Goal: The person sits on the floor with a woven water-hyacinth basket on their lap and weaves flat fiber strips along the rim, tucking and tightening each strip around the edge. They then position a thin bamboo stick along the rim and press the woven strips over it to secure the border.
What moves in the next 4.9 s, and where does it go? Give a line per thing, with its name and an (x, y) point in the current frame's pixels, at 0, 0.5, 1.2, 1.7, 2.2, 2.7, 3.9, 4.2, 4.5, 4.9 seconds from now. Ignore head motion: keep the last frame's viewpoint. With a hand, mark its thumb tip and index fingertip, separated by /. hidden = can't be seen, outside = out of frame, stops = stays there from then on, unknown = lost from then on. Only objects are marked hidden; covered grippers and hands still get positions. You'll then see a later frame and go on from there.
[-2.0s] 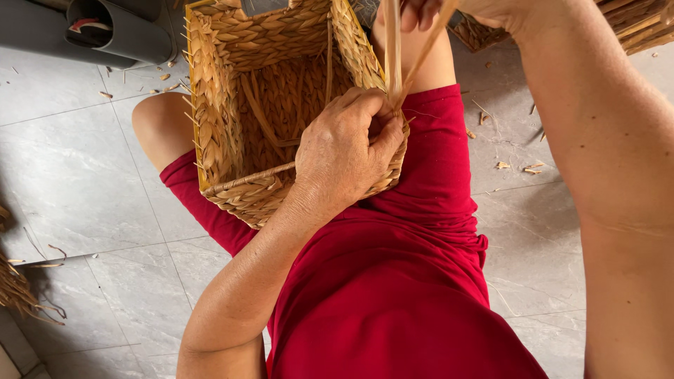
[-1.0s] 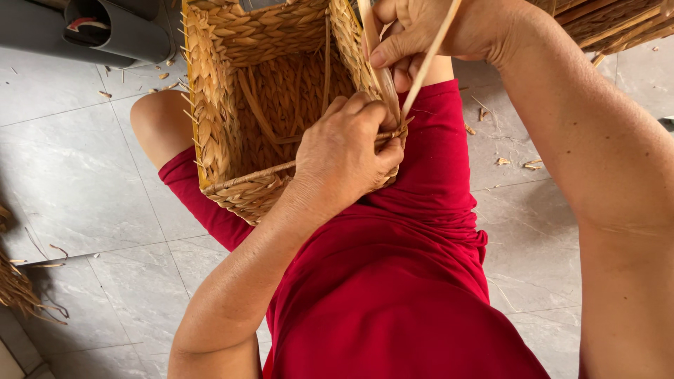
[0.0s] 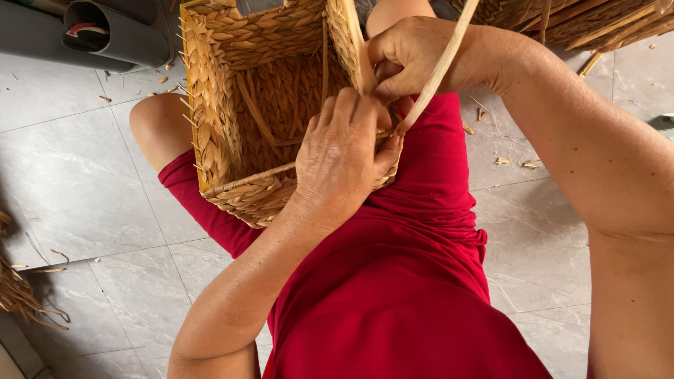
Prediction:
long flat fiber strip: (455, 40) (448, 46) (340, 35) (460, 173) (538, 150) (544, 164) hidden hidden (459, 36) (462, 45)
left hand: (399, 140)/(382, 119) (407, 131)/(385, 124) (396, 119)/(384, 130) (393, 118)/(378, 129) (392, 112)/(376, 121) (390, 134)/(385, 124) (394, 142)/(379, 127) (391, 145)/(375, 119) (386, 147)/(382, 113) (374, 138)/(382, 128)
right hand: (378, 99)/(369, 84) (393, 123)/(381, 109) (402, 147)/(415, 136) (523, 216)/(529, 199) (467, 158)/(458, 149) (663, 75)/(641, 71) unknown

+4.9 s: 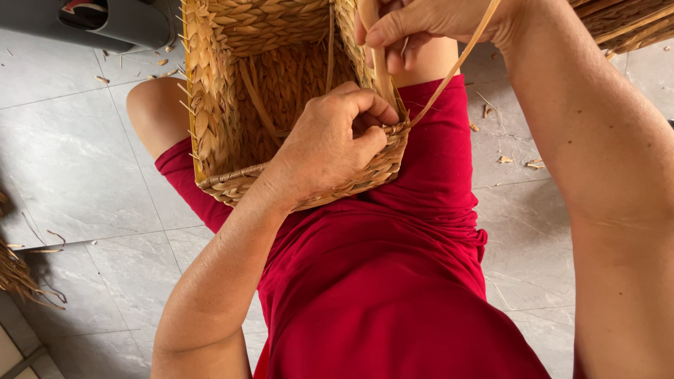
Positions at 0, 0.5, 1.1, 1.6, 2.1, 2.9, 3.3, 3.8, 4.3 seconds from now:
woven water-hyacinth basket: (289, 99) (288, 100) (289, 100) (290, 95) (289, 94) (291, 99) (289, 97) (289, 104) (275, 138)
long flat fiber strip: (476, 37) (463, 32) (448, 34) (465, 5) (541, 249) (550, 150) (548, 127) (559, 93) outside
left hand: (380, 131)/(388, 121) (381, 126)/(390, 123) (391, 120)/(404, 100) (397, 122)/(404, 100) (420, 111)/(399, 107) (409, 138)/(384, 125) (397, 136)/(374, 131) (347, 139)/(342, 129) (291, 118)/(280, 148)
right hand: (363, 28)/(369, 40) (364, 47)/(372, 56) (423, 139)/(433, 133) (421, 137)/(432, 139) (533, 245)/(565, 192) outside outside outside outside

